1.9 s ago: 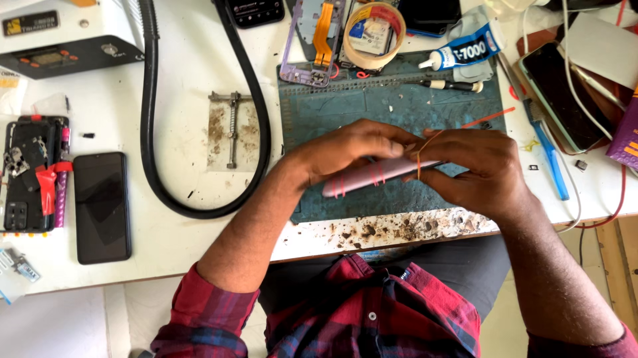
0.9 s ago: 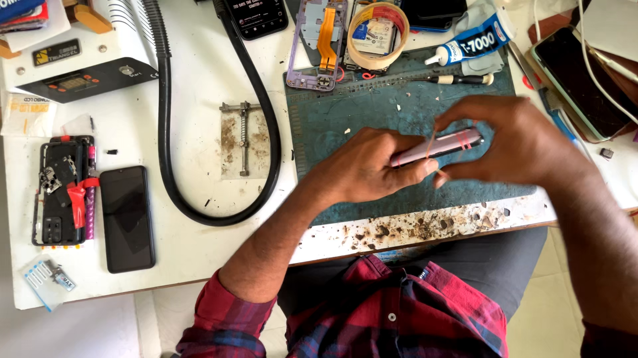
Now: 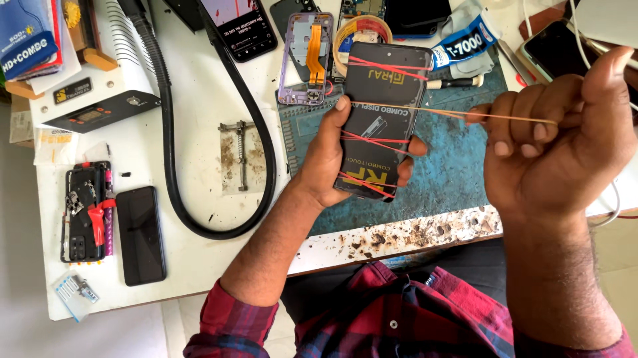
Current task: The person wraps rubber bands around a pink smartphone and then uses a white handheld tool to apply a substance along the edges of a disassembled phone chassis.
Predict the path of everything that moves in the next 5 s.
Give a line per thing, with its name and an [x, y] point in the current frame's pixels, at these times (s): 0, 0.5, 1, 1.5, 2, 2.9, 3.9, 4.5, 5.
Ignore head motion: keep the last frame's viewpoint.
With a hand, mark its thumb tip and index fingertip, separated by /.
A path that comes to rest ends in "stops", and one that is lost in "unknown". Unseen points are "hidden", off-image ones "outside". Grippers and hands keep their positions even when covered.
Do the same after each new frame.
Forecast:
pink smartphone with red bands: [382, 121] [368, 109] [418, 149] [411, 145] [406, 127] [397, 141] [404, 144] [407, 143] [384, 121]
yellow-orange rubber band: [454, 113] [435, 101] [431, 107] [411, 149] [399, 139] [396, 130] [401, 141] [405, 142] [381, 116]
left hand: [337, 95]/[408, 105] [325, 100]/[395, 103] [390, 186]/[428, 124] [421, 177]/[401, 114] [414, 189]/[414, 148] [349, 107]/[413, 134] [356, 115]/[414, 136] [360, 115]/[417, 136] [343, 106]/[395, 101]
right hand: [625, 84]/[550, 161] [617, 89]/[551, 111] [533, 30]/[415, 103] [451, 143]/[451, 143] [425, 162]/[424, 145] [425, 156]/[433, 147] [437, 164]/[438, 157] [444, 160]/[438, 159] [429, 157]/[432, 143]

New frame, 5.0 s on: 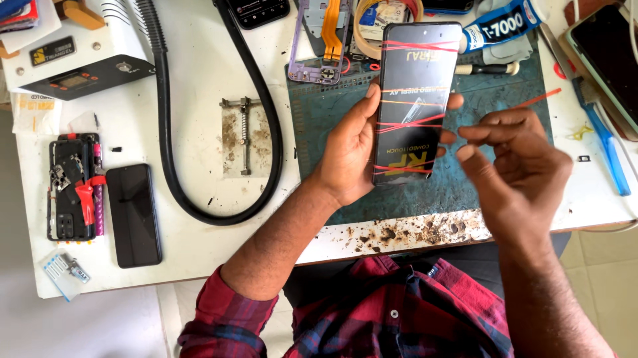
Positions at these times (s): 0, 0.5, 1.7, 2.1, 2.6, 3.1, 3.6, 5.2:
pink smartphone with red bands: [415, 104] [402, 105] [430, 107] [421, 104] [419, 101] [400, 116] [393, 126] [420, 112]
yellow-orange rubber band: [412, 97] [405, 97] [436, 103] [426, 103] [421, 102] [408, 112] [405, 123] [417, 109]
left hand: [367, 83]/[429, 79] [381, 105]/[374, 56] [425, 146]/[403, 64] [410, 120]/[398, 65] [385, 99]/[392, 77] [392, 102]/[377, 61] [390, 111]/[383, 82] [402, 137]/[399, 90]
right hand: [462, 151]/[468, 134] [400, 167]/[425, 139] [461, 124]/[441, 119] [457, 128]/[437, 119] [453, 132]/[447, 113] [436, 147]/[438, 125] [436, 153]/[441, 133] [466, 124]/[462, 119]

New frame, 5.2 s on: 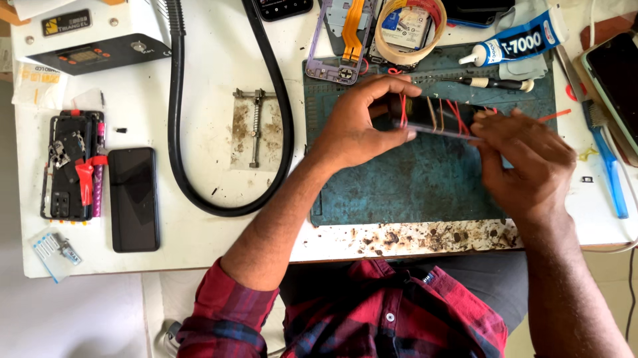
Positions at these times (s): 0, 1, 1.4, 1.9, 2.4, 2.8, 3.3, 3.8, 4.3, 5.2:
pink smartphone with red bands: [439, 117] [439, 136] [436, 130] [432, 131] [508, 137] [546, 130] [557, 148] stops
yellow-orange rubber band: [436, 114] [425, 134] [423, 129] [426, 130] [499, 130] [540, 122] [550, 135] stops
left hand: [416, 141]/[417, 95] [416, 155]/[414, 103] [416, 147]/[413, 98] [404, 164]/[426, 89] [419, 140]/[438, 80] [425, 126]/[431, 88] [403, 107]/[434, 75] [355, 72]/[427, 48] [434, 136]/[410, 142] [430, 134]/[423, 127]
right hand: [480, 133]/[478, 128] [420, 354]/[463, 351] [389, 296]/[404, 285] [449, 168]/[465, 92] [507, 170]/[558, 117] [536, 164]/[597, 126] [430, 152]/[466, 95] [324, 150]/[321, 88] [400, 59]/[401, 38] outside

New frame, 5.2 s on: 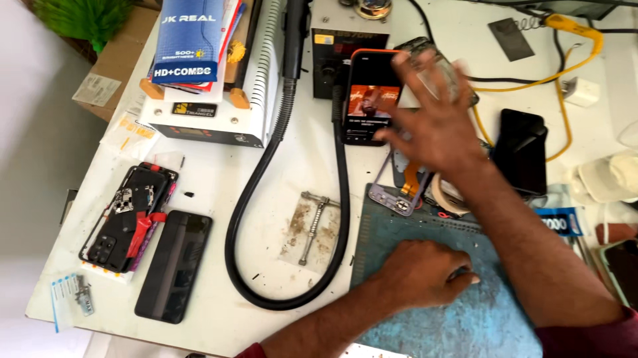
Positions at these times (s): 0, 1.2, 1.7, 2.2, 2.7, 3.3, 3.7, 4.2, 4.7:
grey and black phone chassis: [439, 68] [444, 231] [442, 246] [424, 246] [423, 256] [439, 261] [444, 260] [449, 262] [450, 266]
white pen-shaped tool: outside outside outside outside outside [634, 235] [473, 140] [397, 150] [393, 154]
left hand: [472, 284]/[463, 274] [456, 228]/[475, 222] [451, 228]/[497, 241] [454, 224]/[492, 226] [455, 228]/[486, 239] [446, 226]/[480, 244] [432, 217]/[475, 241] [436, 217]/[479, 241] [439, 220]/[479, 254]
right hand: [386, 132]/[388, 95] [501, 273]/[472, 261] outside outside outside [622, 257]/[624, 231] [422, 161]/[403, 145] [425, 164]/[409, 148] [422, 161]/[400, 149]

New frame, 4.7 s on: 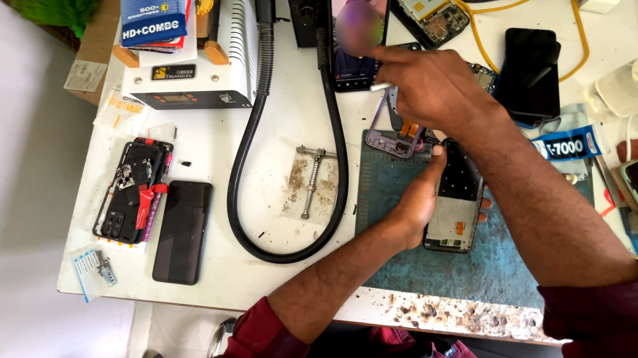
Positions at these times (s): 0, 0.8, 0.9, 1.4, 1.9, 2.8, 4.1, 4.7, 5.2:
grey and black phone chassis: [456, 196] [458, 216] [461, 217] [452, 223] [455, 222] [455, 221] [452, 225] stops
white pen-shaped tool: [382, 87] [587, 231] [547, 237] [483, 231] [476, 229] [476, 229] [510, 205] [498, 206] [503, 201]
left hand: [435, 148]/[482, 178] [450, 161]/[493, 159] [447, 156]/[490, 160] [425, 152]/[481, 165] [426, 154]/[479, 160] [425, 154]/[482, 167] [454, 185]/[481, 171] stops
right hand: [408, 86]/[384, 77] [544, 213]/[534, 208] [504, 228]/[506, 226] [459, 242]/[465, 235] [452, 243]/[464, 241] [456, 240]/[467, 237] [490, 220]/[499, 217] [483, 220]/[494, 222] [490, 209]/[499, 218]

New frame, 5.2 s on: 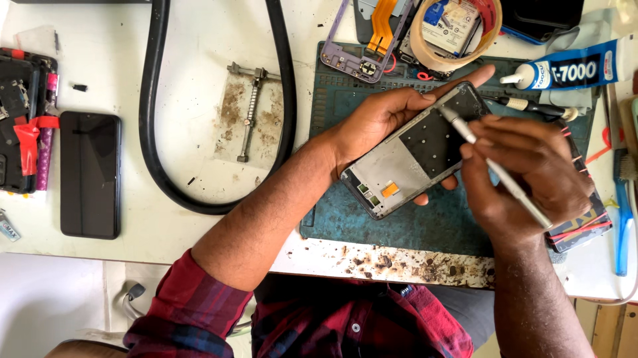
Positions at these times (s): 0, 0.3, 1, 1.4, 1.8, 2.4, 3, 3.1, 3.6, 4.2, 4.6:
white pen-shaped tool: [495, 167] [503, 162] [518, 160] [513, 161] [518, 159] [512, 164] [509, 164] [504, 165] [507, 166] [505, 168] [505, 172]
right hand: [476, 133]/[485, 147] [476, 134]/[488, 146] [487, 128]/[501, 140] [490, 129]/[500, 145] [489, 129]/[501, 144] [490, 131]/[503, 144] [486, 129]/[502, 142] [485, 128]/[498, 143] [486, 126]/[503, 146] [484, 127]/[500, 146] [483, 130]/[500, 149]

